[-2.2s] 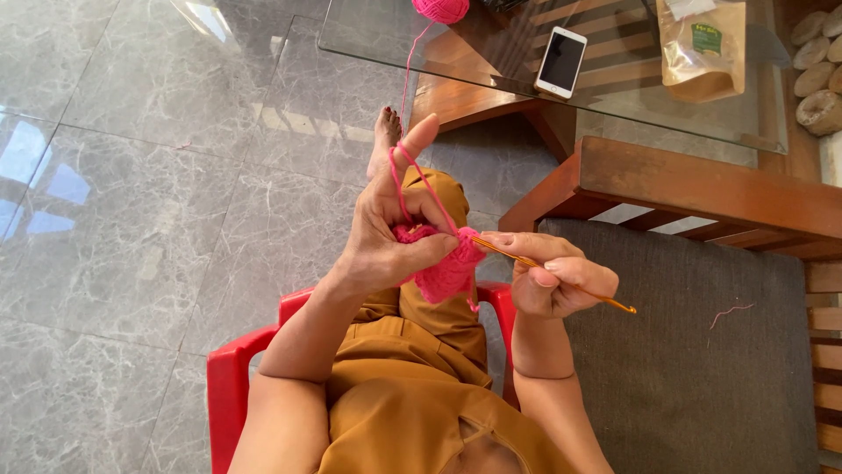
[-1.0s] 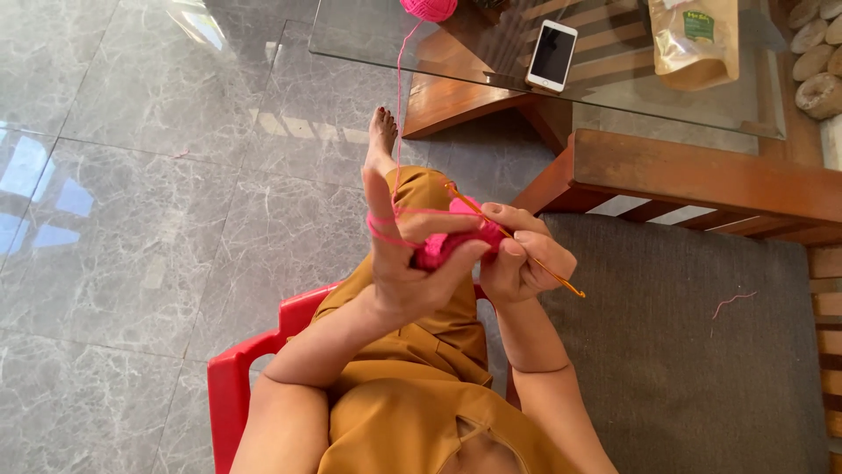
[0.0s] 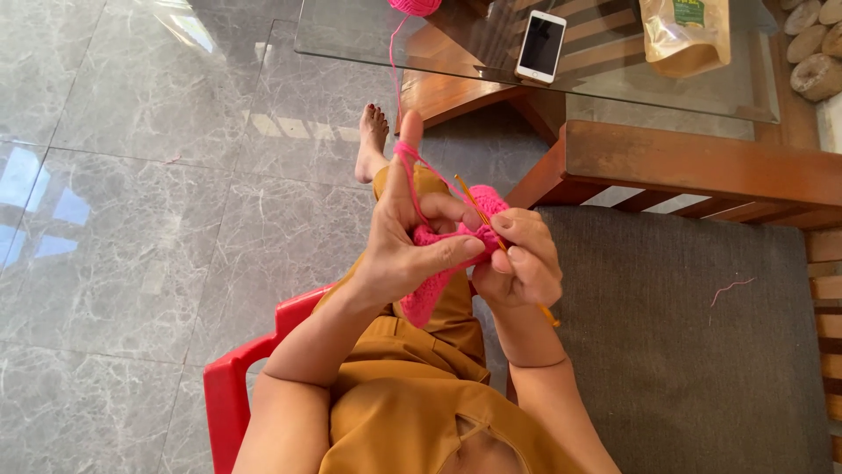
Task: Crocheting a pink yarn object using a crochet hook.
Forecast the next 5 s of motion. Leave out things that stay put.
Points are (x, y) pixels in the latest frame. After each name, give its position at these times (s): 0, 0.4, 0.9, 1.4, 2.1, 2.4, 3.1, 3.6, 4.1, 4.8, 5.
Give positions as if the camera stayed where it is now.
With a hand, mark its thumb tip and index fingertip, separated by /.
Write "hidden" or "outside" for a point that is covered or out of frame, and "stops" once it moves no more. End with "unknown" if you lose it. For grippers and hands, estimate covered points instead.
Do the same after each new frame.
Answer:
orange crochet hook: (505, 249) (528, 240) (553, 248) (555, 240) (569, 247) (560, 237) (541, 218) (484, 209) (549, 188) (520, 233) (503, 244)
pink crocheted piece: (450, 257) (441, 274) (430, 271) (435, 279) (437, 273) (438, 306) (439, 283) (435, 225) (483, 250) (474, 228) (484, 219)
left hand: (476, 239)/(407, 124) (464, 246)/(423, 124) (453, 237)/(397, 114) (449, 235)/(417, 125) (452, 250)/(459, 176) (451, 252)/(465, 197) (453, 273)/(460, 222) (465, 226)/(400, 143) (397, 218)/(356, 228) (457, 227)/(366, 126) (428, 194)/(347, 119)
right hand: (504, 260)/(517, 258) (545, 247)/(546, 237) (560, 252)/(558, 245) (569, 245)/(567, 235) (578, 254)/(580, 245) (576, 243)/(574, 236) (560, 214)/(552, 208) (510, 208)/(511, 203) (570, 177)/(569, 178) (510, 225)/(511, 236) (495, 242)/(511, 250)

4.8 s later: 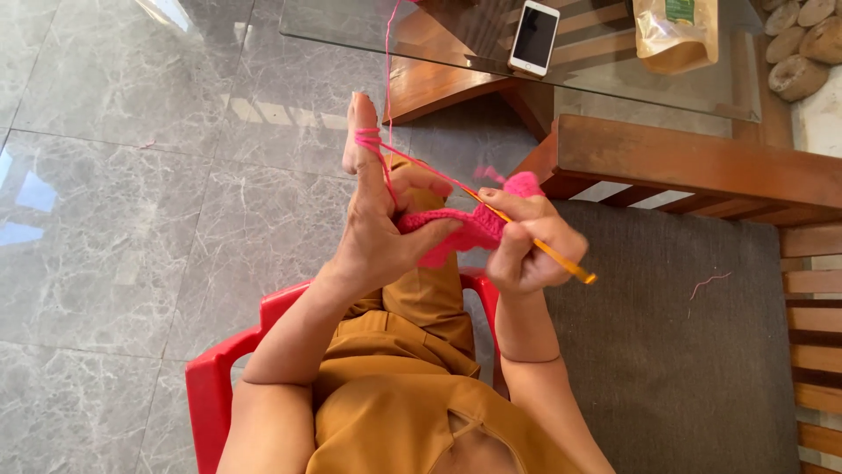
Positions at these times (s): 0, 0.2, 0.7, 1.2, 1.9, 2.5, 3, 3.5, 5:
orange crochet hook: (524, 232) (506, 242) (506, 237) (490, 227) (520, 202) (537, 214) (541, 240) (461, 245) (502, 211)
pink crocheted piece: (476, 225) (488, 217) (481, 219) (467, 222) (435, 254) (444, 244) (461, 227) (444, 209) (436, 271)
left hand: (458, 224)/(366, 117) (431, 190)/(348, 108) (465, 255)/(422, 131) (456, 217)/(415, 124) (453, 236)/(440, 157) (450, 233)/(449, 167) (448, 214)/(459, 169) (430, 195)/(398, 128) (455, 221)/(404, 121)
right hand: (515, 224)/(513, 235) (499, 241)/(514, 248) (500, 239)/(510, 246) (484, 237)/(496, 236) (552, 196)/(539, 194) (566, 210)/(557, 209) (547, 236)/(545, 239) (451, 250)/(468, 262) (524, 205)/(527, 209)

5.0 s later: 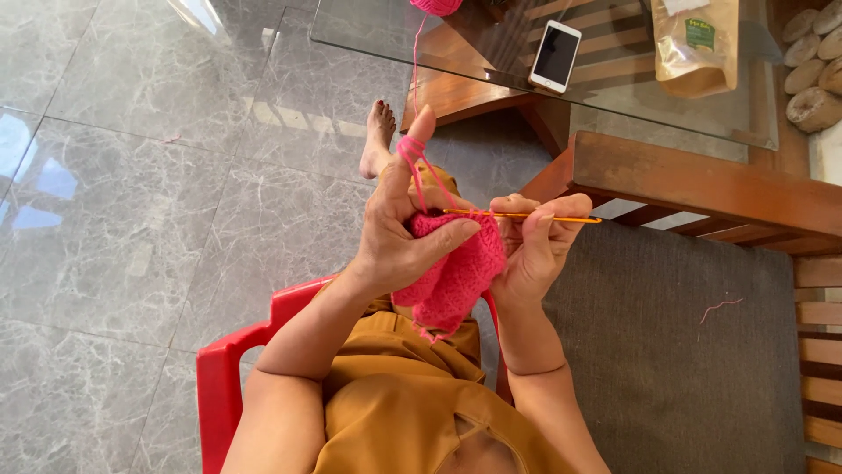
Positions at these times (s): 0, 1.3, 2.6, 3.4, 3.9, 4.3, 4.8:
orange crochet hook: (521, 216) (556, 248) (498, 235) (497, 231) (510, 226) (503, 228) (520, 240)
pink crocheted piece: (454, 270) (436, 266) (443, 267) (453, 267) (447, 275) (456, 264) (453, 278)
left hand: (476, 222)/(432, 123) (454, 234)/(436, 125) (479, 231)/(446, 134) (483, 225)/(426, 139) (488, 240)/(421, 118) (488, 222)/(413, 132) (489, 241)/(443, 115)
right hand: (543, 211)/(546, 216) (566, 249)/(569, 246) (497, 241)/(513, 242) (505, 245)/(516, 245) (538, 235)/(536, 225) (522, 248)/(532, 249) (537, 254)/(545, 243)

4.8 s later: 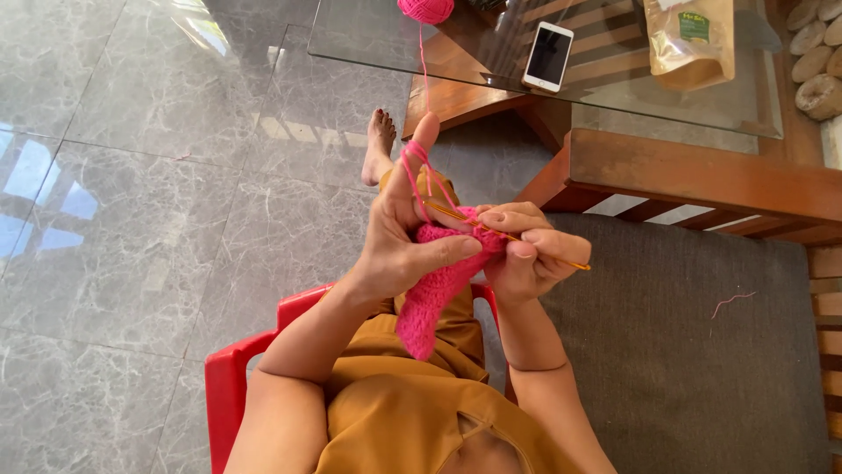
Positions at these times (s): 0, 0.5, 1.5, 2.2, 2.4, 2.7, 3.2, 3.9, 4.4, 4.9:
orange crochet hook: (508, 237) (539, 240) (538, 222) (485, 245) (495, 248) (515, 246) (539, 253) (557, 249) (561, 255) (554, 286)
pink crocheted piece: (443, 276) (435, 273) (434, 283) (441, 265) (435, 271) (431, 275) (423, 269) (436, 287) (455, 289) (439, 312)
left hand: (476, 239)/(428, 119) (457, 243)/(446, 174) (457, 254)/(457, 160) (469, 228)/(449, 180) (466, 230)/(425, 143) (455, 233)/(451, 232) (449, 234)/(445, 176) (455, 249)/(458, 177) (459, 257)/(452, 171) (457, 257)/(463, 177)
right hand: (525, 250)/(533, 240) (571, 251)/(570, 242) (570, 219)/(564, 213) (479, 254)/(494, 251) (493, 258)/(510, 249) (533, 261)/(545, 251) (559, 265)/(570, 257) (581, 254)/(589, 246) (583, 265)/(594, 255) (568, 306)/(572, 303)

